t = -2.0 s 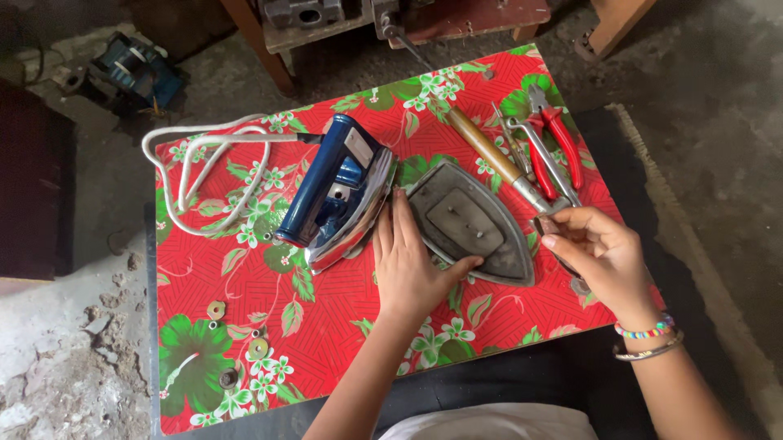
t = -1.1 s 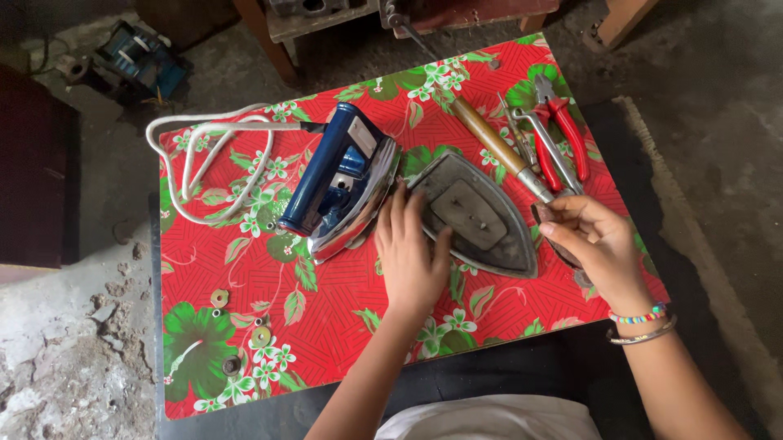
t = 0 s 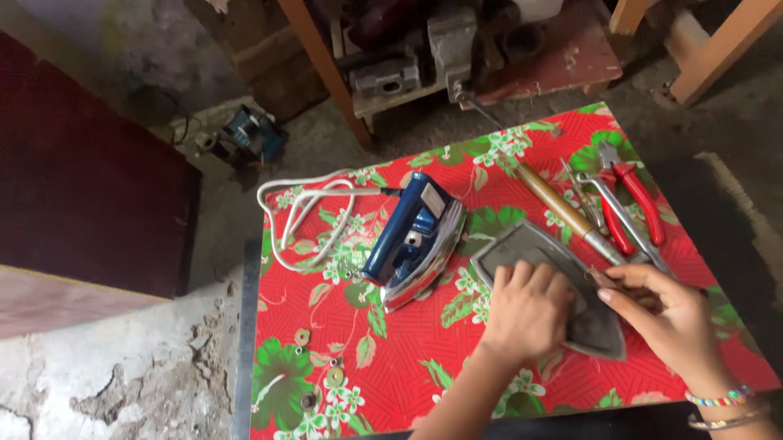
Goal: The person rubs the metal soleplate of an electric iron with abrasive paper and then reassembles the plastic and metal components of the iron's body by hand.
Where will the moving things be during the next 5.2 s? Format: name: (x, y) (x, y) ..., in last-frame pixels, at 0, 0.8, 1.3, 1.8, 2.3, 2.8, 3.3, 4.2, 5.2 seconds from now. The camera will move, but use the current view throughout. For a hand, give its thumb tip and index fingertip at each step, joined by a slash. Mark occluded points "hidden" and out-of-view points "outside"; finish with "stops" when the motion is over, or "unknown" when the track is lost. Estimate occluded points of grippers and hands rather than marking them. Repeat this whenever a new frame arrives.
metal iron soleplate: (551, 287) (549, 274) (508, 273) (530, 286) (524, 291) (518, 284) (515, 285) (521, 291) (509, 235)
folded brown abrasive paper: (614, 286) (589, 196) (523, 176) (548, 215) (533, 265) (519, 307) (517, 285) (514, 281) (514, 207)
left hand: (571, 299)/(560, 293) (538, 261)/(552, 272) (487, 248)/(524, 235) (472, 223)/(520, 220) (484, 226)/(527, 237) (468, 221)/(535, 228) (473, 221)/(534, 227) (473, 227)/(538, 234) (470, 176)/(515, 183)
right hand: (610, 298)/(609, 277) (588, 203)/(600, 184) (517, 178)/(526, 163) (548, 212)/(541, 192) (530, 271)/(529, 255) (530, 315)/(521, 309) (525, 299)/(525, 292) (522, 322)/(524, 287) (508, 245)/(516, 211)

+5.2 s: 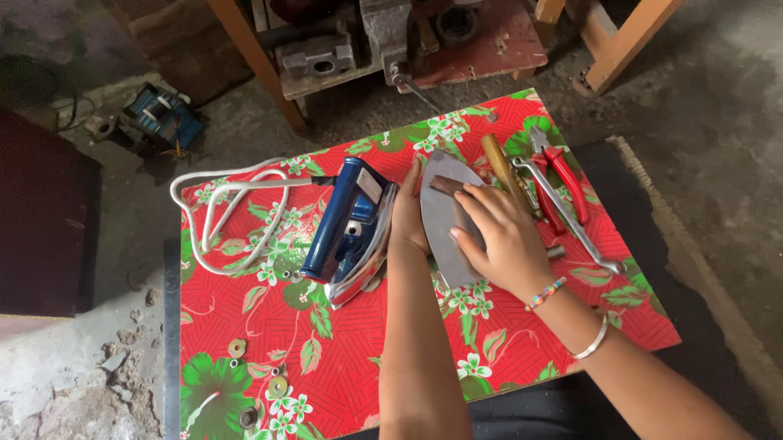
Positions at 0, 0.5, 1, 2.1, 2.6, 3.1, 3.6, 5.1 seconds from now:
folded brown abrasive paper: (460, 192) (451, 222) (455, 236) (443, 267) (448, 267) (499, 254) (503, 256) (507, 256)
left hand: (413, 159)/(458, 165) (407, 161)/(452, 162) (409, 160)/(460, 161) (407, 160)/(460, 163) (408, 162)/(458, 164) (444, 207)/(456, 198) (452, 208)/(459, 192) (407, 181)/(445, 179)
right hand: (456, 232)/(463, 196) (454, 239)/(456, 224) (457, 244)/(462, 238) (450, 297)/(457, 271) (453, 300)/(466, 281) (479, 251)/(502, 260) (487, 244)/(505, 249) (488, 238)/(493, 232)

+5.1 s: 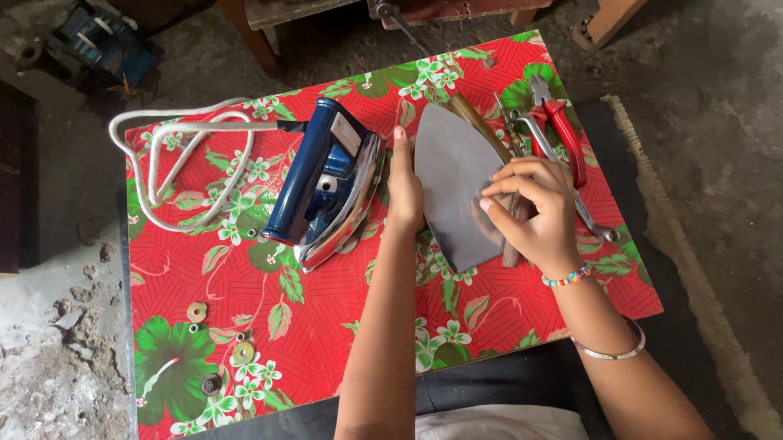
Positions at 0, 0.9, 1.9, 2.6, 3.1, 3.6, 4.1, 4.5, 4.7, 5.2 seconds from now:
folded brown abrasive paper: (515, 226) (521, 251) stops
left hand: (395, 132)/(437, 133) (393, 128)/(447, 132) (378, 137)/(444, 130) (376, 134)/(446, 136) (387, 132)/(448, 135) (390, 122)/(447, 135) (397, 121)/(449, 125) stops
right hand: (484, 202)/(490, 195) (444, 220)/(489, 126) (407, 116)/(415, 76) (419, 243)/(416, 191) (428, 212)/(423, 163) (416, 112)/(427, 102) (446, 117)/(434, 99) (457, 172)/(432, 104) (444, 160)/(442, 100) (475, 133)/(455, 102)

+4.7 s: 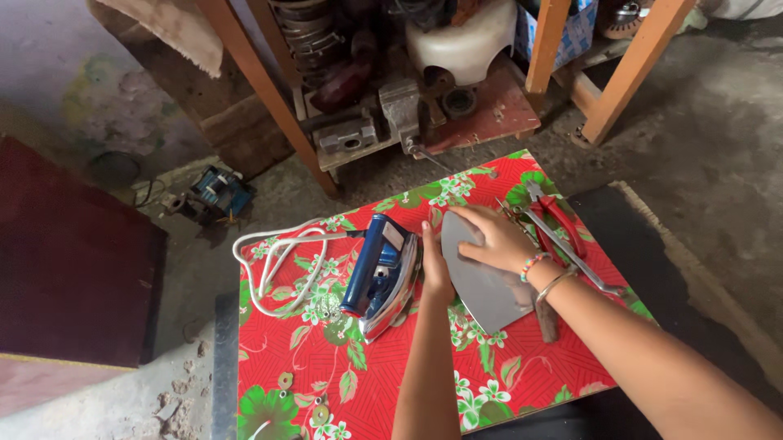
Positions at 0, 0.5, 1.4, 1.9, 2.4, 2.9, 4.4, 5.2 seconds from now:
left hand: (426, 225)/(466, 225) (426, 223)/(465, 226) (420, 228)/(461, 224) (419, 230)/(457, 225) (444, 233)/(456, 227) (440, 237)/(439, 229) (434, 237)/(441, 242) (427, 245)/(436, 236)
right hand: (461, 248)/(453, 207) (482, 228)/(464, 208) (480, 252)/(455, 213) (474, 252)/(448, 224) (462, 237)/(460, 211) (459, 274)/(448, 227) (468, 232)/(463, 202) (470, 251)/(474, 232)

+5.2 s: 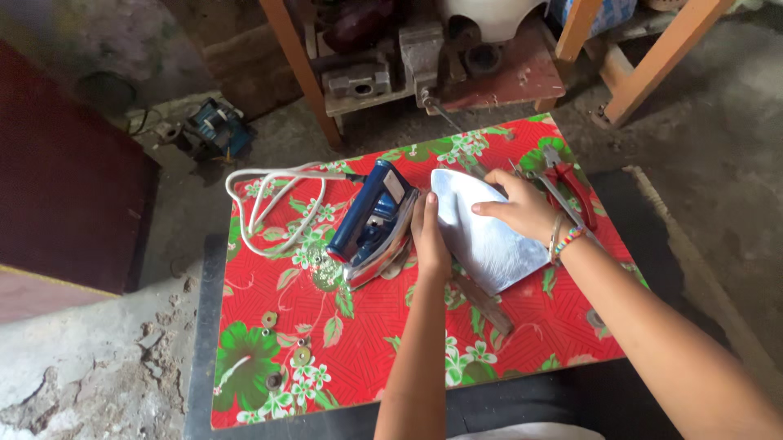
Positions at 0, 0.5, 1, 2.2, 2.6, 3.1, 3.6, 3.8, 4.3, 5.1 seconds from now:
metal iron soleplate: (486, 232) (498, 209) (473, 212) (467, 222) (465, 225) (411, 239) (434, 237) (442, 253) (436, 258) (439, 247)
folded brown abrasive paper: (485, 306) (485, 306) hidden (483, 299) (502, 298) (494, 258) (424, 288) (468, 261) (454, 266) (464, 199)
left hand: (431, 199)/(441, 192) (470, 210)/(457, 190) (426, 206)/(461, 210) (436, 200)/(454, 200) (430, 202)/(450, 204) (410, 204)/(433, 219) (426, 219)/(454, 221) (432, 228)/(455, 226) (429, 240)/(445, 227) (430, 214)/(468, 228)
right hand: (475, 210)/(481, 192) (495, 199)/(509, 179) (430, 221)/(440, 183) (499, 317)/(484, 295) (520, 308)/(508, 293) (523, 259)/(510, 238) (450, 285)/(448, 273) (463, 254)/(467, 240) (451, 243)/(458, 233) (470, 209)/(476, 207)

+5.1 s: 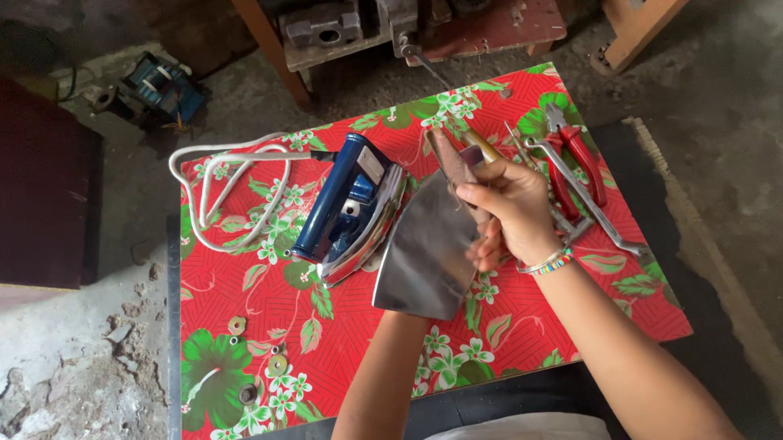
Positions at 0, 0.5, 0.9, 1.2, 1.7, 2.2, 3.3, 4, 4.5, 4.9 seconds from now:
metal iron soleplate: (431, 241) (478, 238) (484, 239) (472, 234) (457, 239) (457, 248) stops
folded brown abrasive paper: (458, 174) (517, 141) (506, 142) (477, 145) (457, 166) (456, 185) (452, 279) (435, 277) (467, 265) (445, 280)
left hand: (418, 200)/(466, 217) (452, 207)/(499, 195) (403, 254)/(435, 231) (464, 272)/(434, 231) (472, 283)/(430, 243) (468, 277)/(434, 244) (396, 255)/(401, 236) (398, 255)/(398, 241) (392, 259)/(394, 240) (392, 257)/(392, 237)
right hand: (466, 191)/(473, 187) (520, 172)/(526, 167) (510, 172)/(525, 166) (482, 175)/(491, 169) (463, 180)/(475, 176) (462, 196)/(473, 186) (474, 284)/(471, 270) (459, 288)/(451, 267) (468, 259)/(468, 250) (472, 280)/(467, 271)

